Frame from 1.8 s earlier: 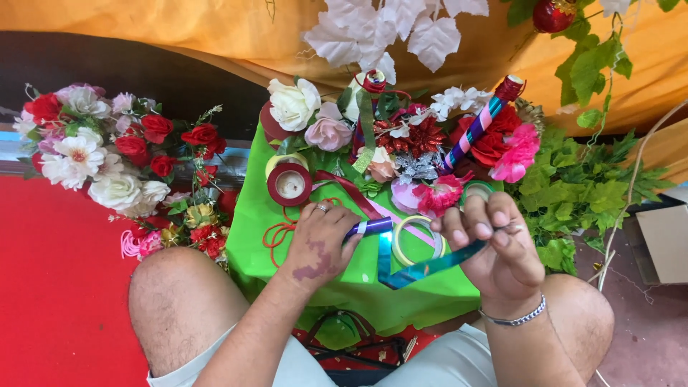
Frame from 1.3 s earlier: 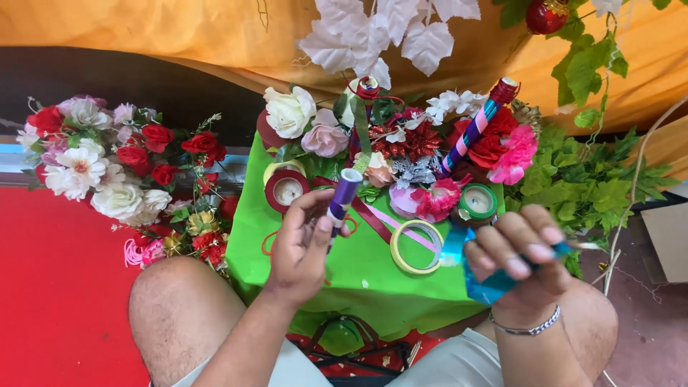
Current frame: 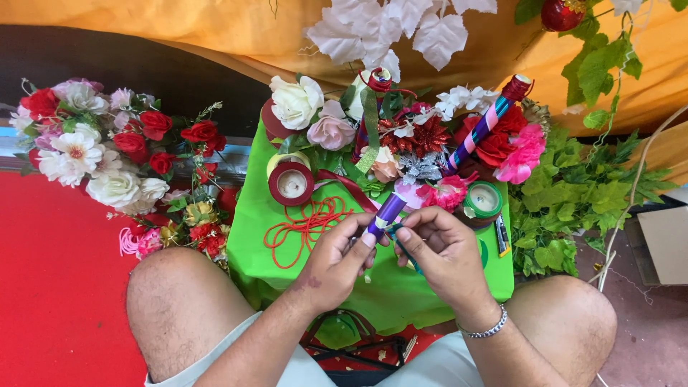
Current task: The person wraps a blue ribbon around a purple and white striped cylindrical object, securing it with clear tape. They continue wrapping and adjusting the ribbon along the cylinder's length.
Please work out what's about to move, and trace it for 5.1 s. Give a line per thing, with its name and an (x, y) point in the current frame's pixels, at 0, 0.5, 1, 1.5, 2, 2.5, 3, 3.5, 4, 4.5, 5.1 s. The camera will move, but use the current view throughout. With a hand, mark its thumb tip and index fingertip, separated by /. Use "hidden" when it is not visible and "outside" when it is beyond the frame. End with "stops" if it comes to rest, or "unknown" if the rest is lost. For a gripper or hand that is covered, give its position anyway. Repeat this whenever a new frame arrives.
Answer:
purple and white striped cylinder: (373, 230) (371, 234) (368, 237) (366, 236) (366, 238) (366, 239) (358, 242) (355, 240) (358, 238) (365, 234) (361, 252)
shiny blue ribbon: (409, 252) (389, 237) (388, 236) (385, 238) (382, 240) (402, 272) (391, 290) (389, 296) (389, 279) (420, 296) (380, 232)
left hand: (368, 236)/(386, 225) (376, 236)/(385, 230) (376, 233)/(382, 226) (376, 235)/(378, 226) (373, 237)/(375, 228) (375, 240)/(380, 229) (375, 246)/(375, 230) (372, 248)/(373, 229) stops
right hand: (400, 231)/(403, 226) (391, 235)/(397, 230) (393, 236)/(400, 233) (388, 238)/(396, 232) (383, 242)/(388, 224) (384, 244)/(387, 216) (380, 247)/(383, 220) (382, 241)/(382, 216) (389, 233)/(389, 209) (385, 238)/(386, 234) (382, 239)/(385, 237)

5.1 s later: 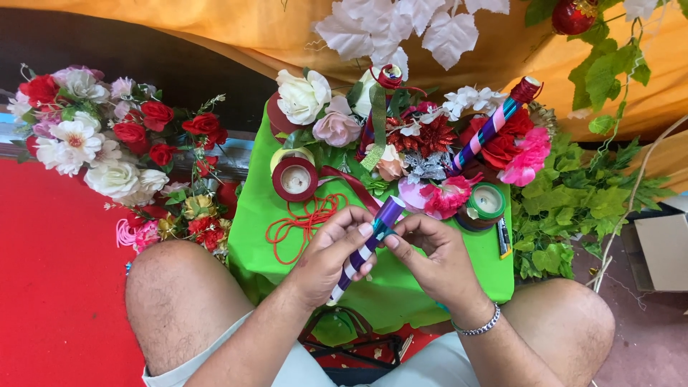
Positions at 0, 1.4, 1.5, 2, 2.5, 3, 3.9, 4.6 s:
purple and white striped cylinder: (365, 249) (371, 246) (373, 245) (377, 249) (382, 247) (378, 228) (375, 234) (383, 241)
left hand: (367, 228)/(375, 224) (372, 231)/(375, 225) (372, 230)/(375, 224) (378, 231)/(384, 231) (377, 236)/(390, 235) (374, 229)/(385, 216) (371, 228)/(376, 211) (379, 241)/(387, 225)
right hand: (387, 238)/(390, 235) (392, 237)/(395, 234) (393, 236)/(396, 235) (394, 240)/(402, 234) (396, 236)/(393, 217) (397, 233)/(401, 240) stops

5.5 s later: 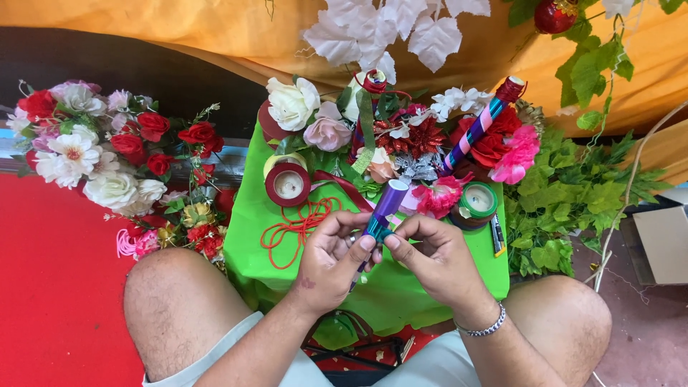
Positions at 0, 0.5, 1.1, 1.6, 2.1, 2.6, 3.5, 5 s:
shiny blue ribbon: (380, 230) (379, 232) (379, 240) (379, 240) (393, 241) (385, 234) (385, 240) (379, 225)
left hand: (369, 240)/(370, 220) (367, 242)/(370, 223) (365, 241)/(368, 227) (367, 244)/(371, 234) (356, 233)/(380, 222) (354, 232)/(364, 218) (356, 225)/(368, 212) (355, 228)/(368, 212)
right hand: (380, 239)/(384, 244) (385, 239)/(389, 246) (387, 245)/(391, 249) (367, 248)/(373, 251) (378, 240)/(369, 232) (382, 235)/(385, 234) (385, 236)/(387, 247) (387, 233)/(388, 240)

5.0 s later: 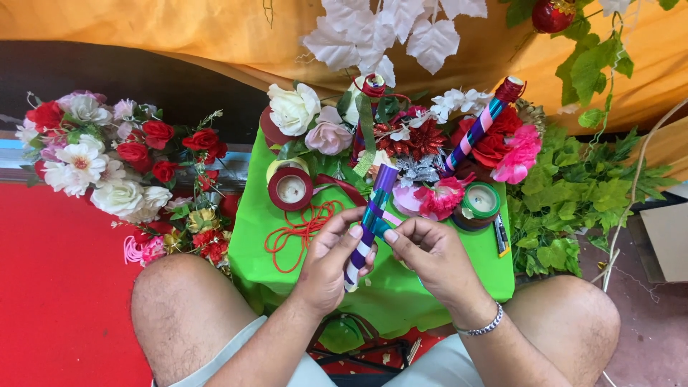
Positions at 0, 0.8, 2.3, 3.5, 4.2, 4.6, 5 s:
purple and white striped cylinder: (370, 226) (383, 237) (384, 227) (401, 225) (412, 228) (414, 230) (414, 233)
shiny blue ribbon: (382, 227) (382, 240) (392, 240) (402, 260) (410, 269) (402, 271) (402, 270)
left hand: (358, 231)/(370, 214) (366, 244)/(397, 235) (369, 240)/(389, 238) (384, 252)/(392, 267) (390, 256)/(382, 248) (390, 255)/(379, 237) (391, 254)/(380, 234)
right hand: (389, 234)/(391, 242) (386, 251)/(376, 250) (385, 246)/(372, 233) (403, 233)/(414, 241) (406, 236)/(399, 222) (409, 236)/(398, 222) (413, 236)/(400, 224)

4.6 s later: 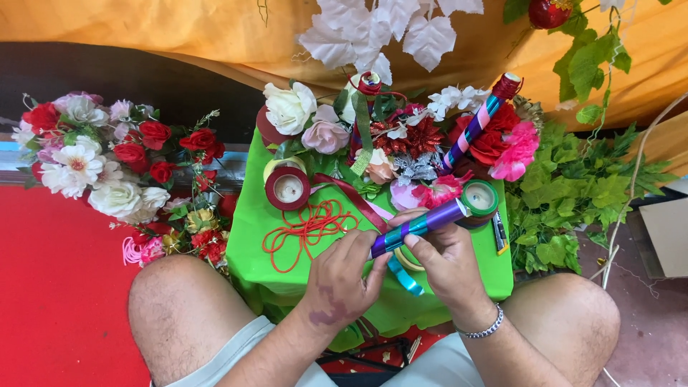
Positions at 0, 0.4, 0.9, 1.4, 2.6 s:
purple and white striped cylinder: (412, 229) (411, 232) (412, 234) (405, 224) (376, 204)
left hand: (388, 254)/(376, 236) (388, 254)/(378, 233) (388, 260)/(399, 271) (384, 255)/(391, 265) (354, 226)/(370, 224)
right hand: (406, 235)/(395, 221) (410, 235)/(398, 223) (414, 250)/(396, 202) (403, 243)/(395, 221) (387, 241)/(388, 247)

